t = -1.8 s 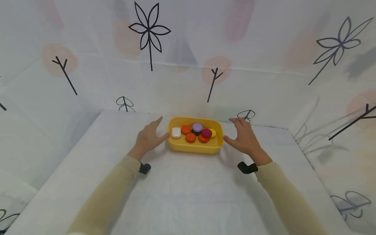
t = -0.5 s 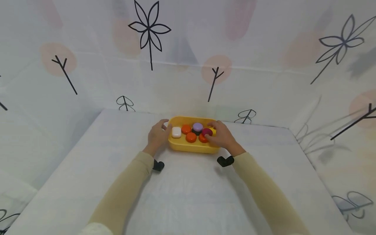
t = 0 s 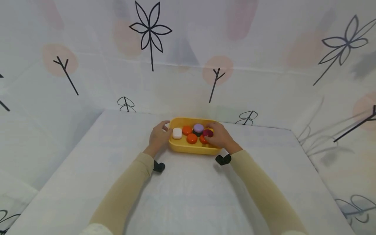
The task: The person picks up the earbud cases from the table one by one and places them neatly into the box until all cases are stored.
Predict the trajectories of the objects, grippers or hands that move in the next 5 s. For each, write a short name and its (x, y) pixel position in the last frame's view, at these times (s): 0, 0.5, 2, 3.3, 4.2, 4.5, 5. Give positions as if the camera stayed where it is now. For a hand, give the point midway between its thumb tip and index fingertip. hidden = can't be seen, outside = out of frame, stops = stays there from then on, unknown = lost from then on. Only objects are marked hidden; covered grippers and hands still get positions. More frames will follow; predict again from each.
magenta round earbud case: (208, 133) (207, 133) (207, 133) (204, 138) (196, 145) (191, 149) (185, 154)
right hand: (210, 133) (209, 134) (209, 133) (207, 140) (198, 147) (194, 151) (188, 156)

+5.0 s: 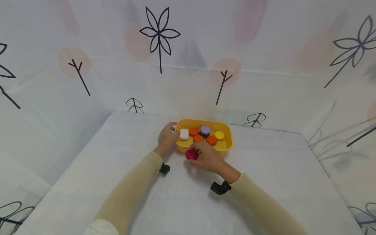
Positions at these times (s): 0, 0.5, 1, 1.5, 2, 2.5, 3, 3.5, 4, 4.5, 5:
magenta round earbud case: (192, 155) (187, 160) (185, 164) stops
right hand: (194, 157) (189, 163) (188, 167) (188, 167) (188, 166) (193, 154) (204, 142) (211, 137) (212, 138) (213, 140) (214, 141)

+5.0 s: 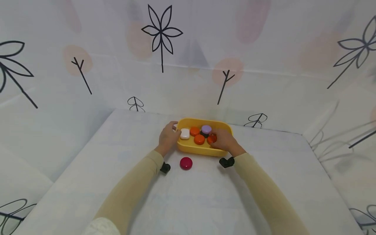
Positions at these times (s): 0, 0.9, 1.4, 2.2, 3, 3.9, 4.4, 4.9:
orange round earbud case: (212, 139) (212, 139) (212, 137) (212, 137) (209, 143) (204, 156) (201, 162) (200, 165)
right hand: (215, 141) (215, 139) (215, 138) (215, 138) (212, 144) (207, 158) (204, 166) (202, 168)

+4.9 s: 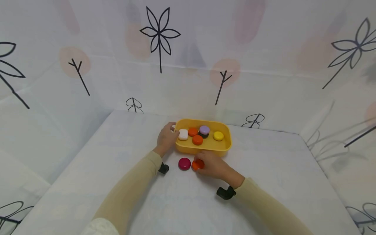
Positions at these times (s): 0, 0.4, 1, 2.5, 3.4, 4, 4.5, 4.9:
right hand: (200, 168) (200, 168) (200, 164) (217, 136) stops

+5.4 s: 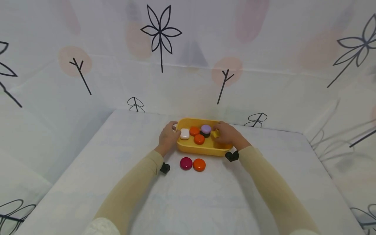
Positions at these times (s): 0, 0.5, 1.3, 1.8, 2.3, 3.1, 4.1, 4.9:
yellow round earbud case: (216, 134) (216, 135) (217, 141) (218, 149) (216, 157) (213, 165) stops
right hand: (219, 136) (218, 137) (219, 143) (220, 151) (218, 160) (214, 169) (213, 170) (215, 156)

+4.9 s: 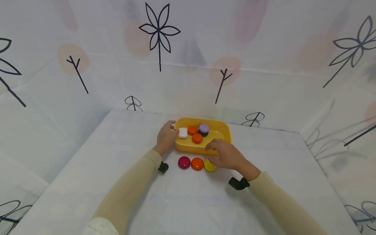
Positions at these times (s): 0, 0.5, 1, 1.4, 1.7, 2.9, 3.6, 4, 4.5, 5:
orange round earbud case: (197, 138) (197, 138) (197, 138) (197, 138) (197, 138) (197, 138) (197, 138) (200, 137) (204, 136) (208, 137)
right hand: (213, 155) (210, 144) (208, 137) (204, 137) (203, 138) (200, 139) (200, 139) (203, 138) (207, 138) (211, 141)

